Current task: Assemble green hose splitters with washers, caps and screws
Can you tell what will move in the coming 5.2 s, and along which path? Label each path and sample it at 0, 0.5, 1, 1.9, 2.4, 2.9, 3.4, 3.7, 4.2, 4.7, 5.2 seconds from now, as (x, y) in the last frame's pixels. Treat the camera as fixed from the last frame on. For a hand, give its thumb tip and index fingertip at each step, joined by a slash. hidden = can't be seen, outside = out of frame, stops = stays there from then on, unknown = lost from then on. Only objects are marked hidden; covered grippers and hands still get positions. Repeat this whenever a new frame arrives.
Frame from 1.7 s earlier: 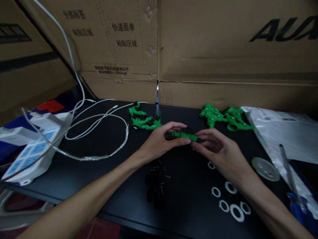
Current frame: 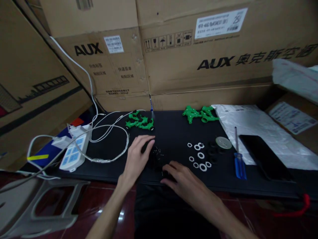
green hose splitter: (191, 116) (191, 116) (191, 116) (182, 126) (171, 144) (172, 151) (171, 153) (171, 153) (171, 153) (174, 152) (170, 147)
small black valve knob: hidden hidden hidden hidden hidden hidden (170, 137) (164, 138) (169, 136) (174, 134) (176, 135)
left hand: (153, 142)/(155, 139) (154, 165)/(156, 165) (153, 164)/(153, 164) (166, 145)/(166, 141) (158, 143)/(160, 143) (162, 137)/(165, 138) (167, 137)/(170, 136) (163, 138)/(167, 139) (156, 140)/(162, 141) (168, 153)/(175, 139) (170, 157)/(173, 142)
right hand: (164, 181)/(161, 176) (162, 162)/(159, 163) (187, 120)/(189, 116) (181, 129)/(181, 123) (172, 148)/(168, 141) (175, 146)/(169, 138) (173, 140)/(170, 140) (166, 147)/(163, 148) (161, 149)/(157, 148) (175, 137)/(176, 134) (177, 138)/(178, 134)

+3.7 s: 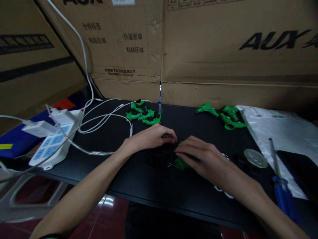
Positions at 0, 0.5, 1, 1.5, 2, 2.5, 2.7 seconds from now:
green hose splitter: (182, 163) (182, 163) (186, 161) (180, 154) (183, 152) stops
small black valve knob: (176, 142) (184, 141) (194, 139) (198, 141) (189, 146) (188, 149) (188, 149)
left hand: (173, 141)/(178, 143) (163, 141)/(171, 144) (181, 165)/(191, 146) (183, 171)/(186, 149) (188, 167)/(187, 151) stops
right hand: (179, 156)/(174, 156) (171, 157)/(164, 153) (196, 144)/(194, 139) (201, 147)/(199, 139) (192, 151)/(188, 147) (195, 151)/(188, 152) (193, 152)/(187, 151)

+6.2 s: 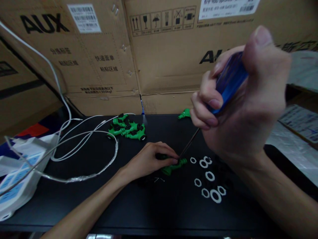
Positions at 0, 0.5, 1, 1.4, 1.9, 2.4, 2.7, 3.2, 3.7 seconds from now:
green hose splitter: (172, 167) (171, 167) (171, 167) (171, 168) (172, 167) (171, 165) (172, 165) (170, 164) (168, 162)
blue-handled screwdriver: (219, 100) (219, 102) (217, 110) (208, 114) (196, 109) (193, 109) (191, 116) (183, 115) (183, 111)
left hand: (178, 163)/(181, 161) (179, 163)/(181, 161) (178, 163)/(180, 161) (179, 163)/(181, 161) (178, 163)/(181, 161) (178, 170)/(179, 160) (178, 169)/(179, 160) (177, 167)/(176, 157) (175, 165)/(175, 154)

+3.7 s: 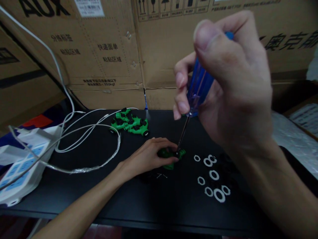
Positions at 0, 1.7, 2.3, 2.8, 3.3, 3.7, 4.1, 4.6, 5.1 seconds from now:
blue-handled screwdriver: (194, 105) (197, 100) (184, 112) (188, 111) (192, 105) (193, 107) (189, 108) (198, 103) (194, 106)

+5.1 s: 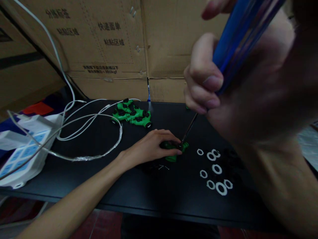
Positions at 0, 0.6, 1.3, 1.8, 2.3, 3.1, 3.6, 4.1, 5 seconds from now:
green hose splitter: (174, 152) (173, 152) (172, 152) (173, 152) (171, 151) (171, 151) (169, 152) (172, 151) (163, 154)
blue-handled screwdriver: (217, 84) (209, 90) (204, 93) (208, 86) (219, 71) (208, 84) (200, 94) (227, 80) (208, 68)
small black valve knob: (181, 146) (180, 147) (180, 147) (180, 146) (178, 146) (179, 146) (177, 146) (179, 145) (172, 148)

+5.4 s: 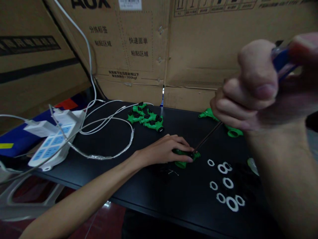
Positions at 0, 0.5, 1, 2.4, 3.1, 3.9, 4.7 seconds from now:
green hose splitter: (183, 158) (190, 160) (221, 176) (207, 155) (204, 153) (191, 156) (189, 156)
blue-handled screwdriver: (253, 90) (246, 90) hidden (238, 166) (221, 160) (211, 161) (211, 161)
small black valve knob: (192, 154) (199, 154) (233, 176) hidden hidden hidden hidden
left hand: (193, 164)/(197, 155) (194, 164)/(198, 154) (170, 192)/(182, 178) (183, 152)/(187, 147) (177, 147)/(184, 147) (180, 153)/(185, 150) (179, 150)/(184, 150)

